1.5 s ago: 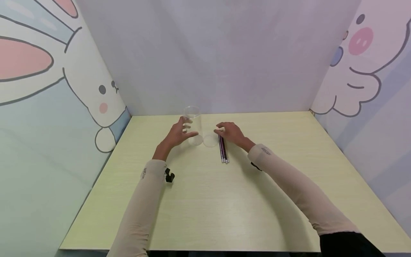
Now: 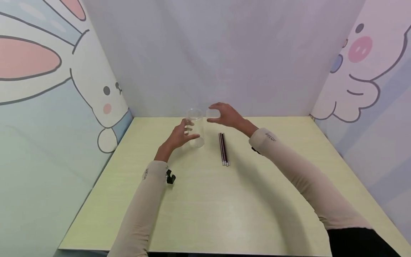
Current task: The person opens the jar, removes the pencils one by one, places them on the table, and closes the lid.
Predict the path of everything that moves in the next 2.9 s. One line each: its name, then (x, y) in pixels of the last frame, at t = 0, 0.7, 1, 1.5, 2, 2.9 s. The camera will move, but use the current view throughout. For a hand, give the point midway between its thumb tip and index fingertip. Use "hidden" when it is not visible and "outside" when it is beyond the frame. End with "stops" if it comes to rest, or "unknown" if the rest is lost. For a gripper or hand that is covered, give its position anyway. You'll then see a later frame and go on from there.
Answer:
round translucent plastic lid: (213, 114) (192, 112) stops
right hand: (208, 114) (186, 114) (186, 115) (193, 112) stops

